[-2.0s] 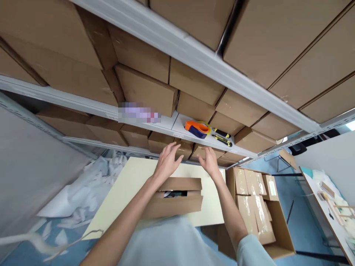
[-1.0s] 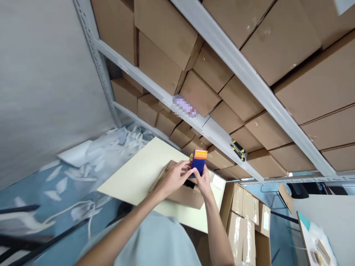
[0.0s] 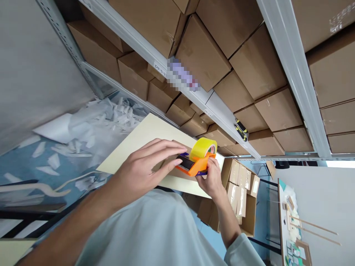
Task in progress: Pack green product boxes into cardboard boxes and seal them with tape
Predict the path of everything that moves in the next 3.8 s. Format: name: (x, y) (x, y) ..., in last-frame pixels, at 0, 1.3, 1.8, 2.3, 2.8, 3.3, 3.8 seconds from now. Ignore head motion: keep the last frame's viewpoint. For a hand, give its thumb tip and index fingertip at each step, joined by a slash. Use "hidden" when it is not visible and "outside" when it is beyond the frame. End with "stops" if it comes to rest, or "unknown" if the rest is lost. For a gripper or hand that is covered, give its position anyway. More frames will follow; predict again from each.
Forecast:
orange and blue tape dispenser: (197, 158) (195, 179) (191, 160) (187, 157) (186, 156) (185, 157) (182, 158)
left hand: (179, 159)/(188, 154) (178, 164)/(172, 171) (169, 151)/(162, 157) (167, 151)/(162, 157) (167, 150)/(161, 157) (165, 153)/(160, 157) (163, 155)/(159, 159)
right hand: (194, 170)/(198, 161) (198, 193)/(202, 183) (194, 168)/(197, 166) (189, 164)/(194, 163) (187, 162)/(192, 161) (187, 164)/(190, 162) (183, 165)/(191, 163)

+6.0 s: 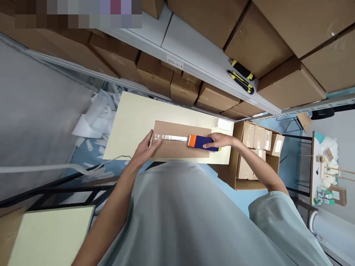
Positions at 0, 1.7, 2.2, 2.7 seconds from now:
orange and blue tape dispenser: (203, 143) (219, 143) (222, 147) (222, 97)
brown cardboard box: (181, 140) (178, 139) (189, 141) (176, 141)
left hand: (162, 138)/(156, 129) (154, 133)/(154, 136) (174, 132)/(163, 120) (218, 112)/(225, 104)
right hand: (202, 151)/(208, 147) (223, 148)/(225, 145) (222, 151)/(224, 148) (223, 109)/(224, 102)

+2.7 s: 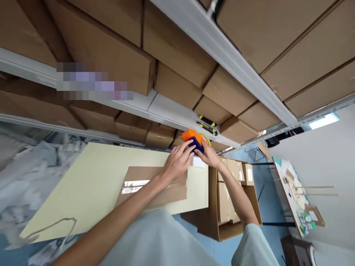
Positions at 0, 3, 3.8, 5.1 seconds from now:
orange and blue tape dispenser: (195, 141) (176, 117) stops
brown cardboard box: (154, 186) (157, 190) (162, 177) (157, 177)
left hand: (191, 154)/(197, 146) (143, 187)/(136, 182) (124, 187)/(127, 188) (193, 176)/(191, 171)
right hand: (195, 151)/(196, 145) (176, 183)/(184, 177) (190, 187)/(186, 191) (208, 179)/(204, 180)

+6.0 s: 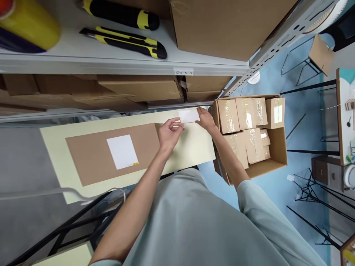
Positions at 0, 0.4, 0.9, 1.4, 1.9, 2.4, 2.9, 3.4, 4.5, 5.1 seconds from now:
white adhesive label with yellow mark: (189, 115) (189, 115) (190, 115) (197, 111) (207, 112) (209, 114) (219, 120) (140, 160) hidden hidden
right hand: (196, 121)/(196, 108) (192, 121)/(192, 108) (183, 120)/(181, 121) (203, 112)/(203, 113) (215, 114)/(213, 118) (217, 118)/(214, 122) (220, 126)/(215, 129) (164, 161)/(167, 161) outside unknown

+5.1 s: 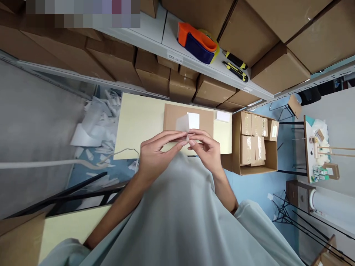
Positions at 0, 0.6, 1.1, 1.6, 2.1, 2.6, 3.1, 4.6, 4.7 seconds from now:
white adhesive label with yellow mark: (183, 124) (191, 115) (199, 118) (202, 132) (200, 136) (184, 122) (155, 129) (146, 119) (150, 121)
left hand: (187, 141)/(186, 136) (197, 130)/(199, 129) (192, 121)/(189, 125) (188, 124)/(184, 128) (186, 128)/(182, 133) (186, 131)/(183, 136) (136, 127)/(138, 132) (33, 64)/(2, 55) unknown
right hand: (189, 141)/(185, 140) (200, 130)/(194, 131) (197, 125)/(202, 113) (204, 126)/(206, 134) (201, 131)/(203, 136) (183, 134)/(184, 133) (170, 129)/(172, 135) (153, 116)/(160, 127) (160, 117)/(164, 125)

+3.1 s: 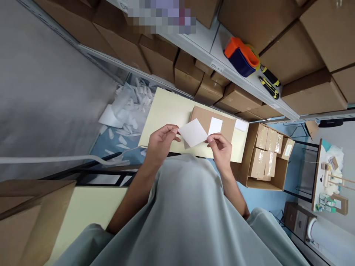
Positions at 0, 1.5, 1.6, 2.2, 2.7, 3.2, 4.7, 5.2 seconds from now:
white adhesive label with yellow mark: (194, 133) (189, 123) (191, 125) (229, 133) (245, 143) (245, 152) (228, 133) (230, 135)
left hand: (179, 129)/(178, 132) (105, 57)/(88, 48) unknown
right hand: (208, 137)/(207, 141) (198, 123)/(198, 132) (203, 124)/(202, 131) (233, 139)/(227, 140) (251, 147)/(244, 149) (259, 153)/(251, 155) (235, 141)/(233, 144) (235, 141)/(235, 145)

